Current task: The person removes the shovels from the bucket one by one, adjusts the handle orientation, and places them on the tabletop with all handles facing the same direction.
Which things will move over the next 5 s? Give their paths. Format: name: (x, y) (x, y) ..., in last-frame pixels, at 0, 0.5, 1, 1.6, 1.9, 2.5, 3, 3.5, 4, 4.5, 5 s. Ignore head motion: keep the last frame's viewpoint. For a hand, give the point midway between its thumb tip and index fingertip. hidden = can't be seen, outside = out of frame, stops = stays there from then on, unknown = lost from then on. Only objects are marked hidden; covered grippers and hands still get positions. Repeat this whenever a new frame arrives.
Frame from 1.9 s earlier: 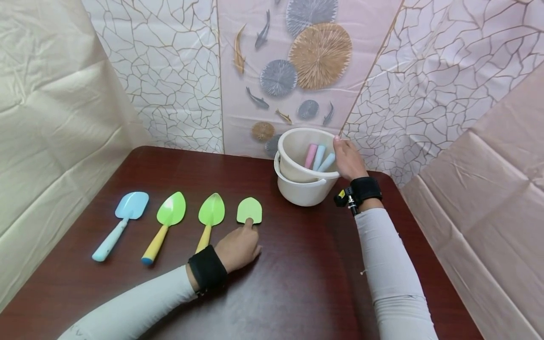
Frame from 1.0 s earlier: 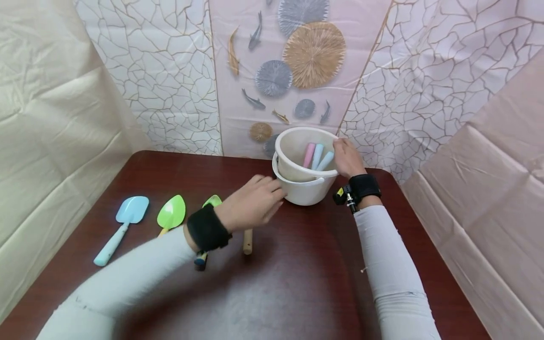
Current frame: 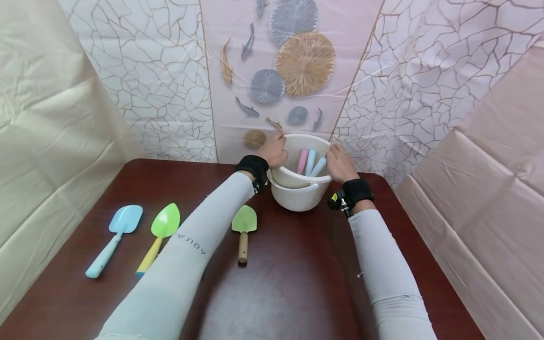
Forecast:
white plastic bucket: (300, 176) (295, 175) (271, 172) (253, 169) (255, 169) (260, 169) (256, 173) (255, 175) (258, 174) (258, 171) (259, 170)
purple shovel with pink handle: (302, 163) (302, 163) (302, 163) (302, 163) (302, 163) (302, 163) (302, 163) (285, 160) (268, 157) (252, 154) (259, 132)
left hand: (290, 142) (281, 141) (256, 140) (237, 137) (238, 137) (238, 137) (241, 139) (237, 137) stops
right hand: (333, 149) (328, 146) (302, 142) (282, 138) (279, 140) (265, 132) (250, 150) (259, 158) (261, 158) (264, 143) (273, 130)

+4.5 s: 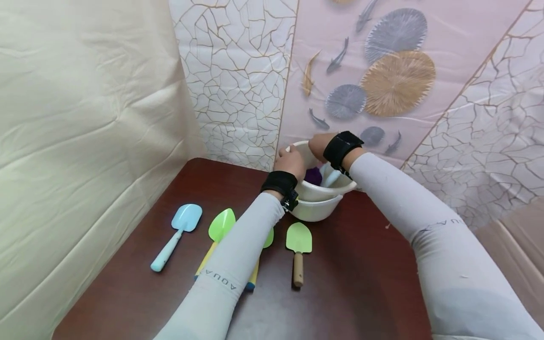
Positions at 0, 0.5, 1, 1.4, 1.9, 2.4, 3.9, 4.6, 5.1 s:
purple shovel with pink handle: (316, 171) (335, 152) (373, 165) (384, 221) (367, 256) (359, 263) (343, 263) stops
right hand: (328, 161) (348, 150) (388, 165) (399, 230) (378, 266) (371, 270) (341, 272) (343, 269) (357, 229)

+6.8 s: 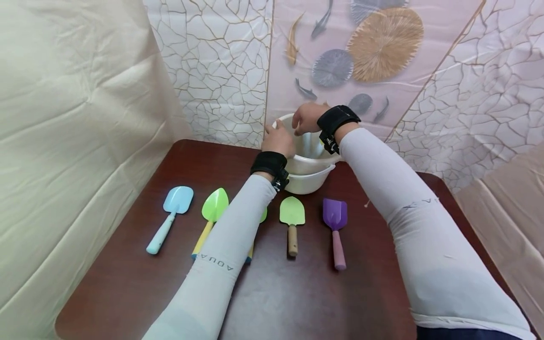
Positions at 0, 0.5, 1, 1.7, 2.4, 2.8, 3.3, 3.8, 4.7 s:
light blue pointed shovel: (307, 145) hidden hidden hidden (312, 145) (315, 135) (317, 128) (334, 120) (364, 159)
right hand: (300, 130) (293, 140) (288, 141) (317, 147) (321, 133) (327, 123) (335, 119) (352, 112) (387, 157)

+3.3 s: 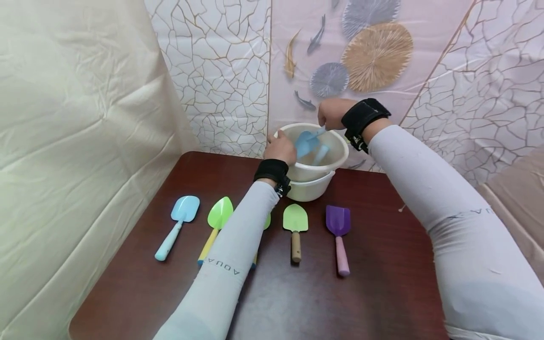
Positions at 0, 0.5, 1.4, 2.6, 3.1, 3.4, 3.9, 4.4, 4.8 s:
light blue pointed shovel: (316, 136) (331, 129) (361, 165) (391, 237) (388, 245) (382, 245) (378, 242) stops
right hand: (333, 127) (349, 120) (384, 162) (408, 241) (400, 250) (391, 250) (384, 246) stops

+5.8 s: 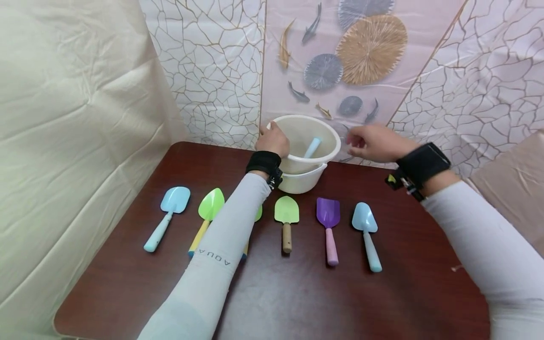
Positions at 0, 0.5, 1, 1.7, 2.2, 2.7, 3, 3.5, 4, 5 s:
light blue pointed shovel: (312, 148) (312, 148) (312, 148) (312, 148) hidden hidden hidden hidden hidden (318, 130)
right hand: (351, 148) (310, 128) (300, 126) (292, 138) (298, 148) (306, 153) (311, 155) (311, 155) (311, 156) (335, 129)

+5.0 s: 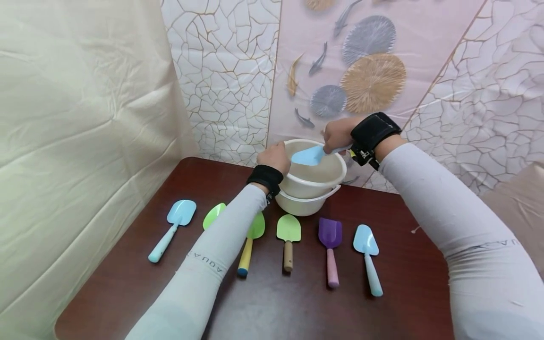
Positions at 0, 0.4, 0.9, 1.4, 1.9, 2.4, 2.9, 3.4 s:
light blue pointed shovel: (322, 153) (344, 156) (374, 177) (401, 212) (424, 253) (427, 283) (420, 279) (410, 274)
right hand: (338, 153) (359, 158) (384, 183) (408, 216) (429, 259) (432, 286) (429, 284) (417, 281)

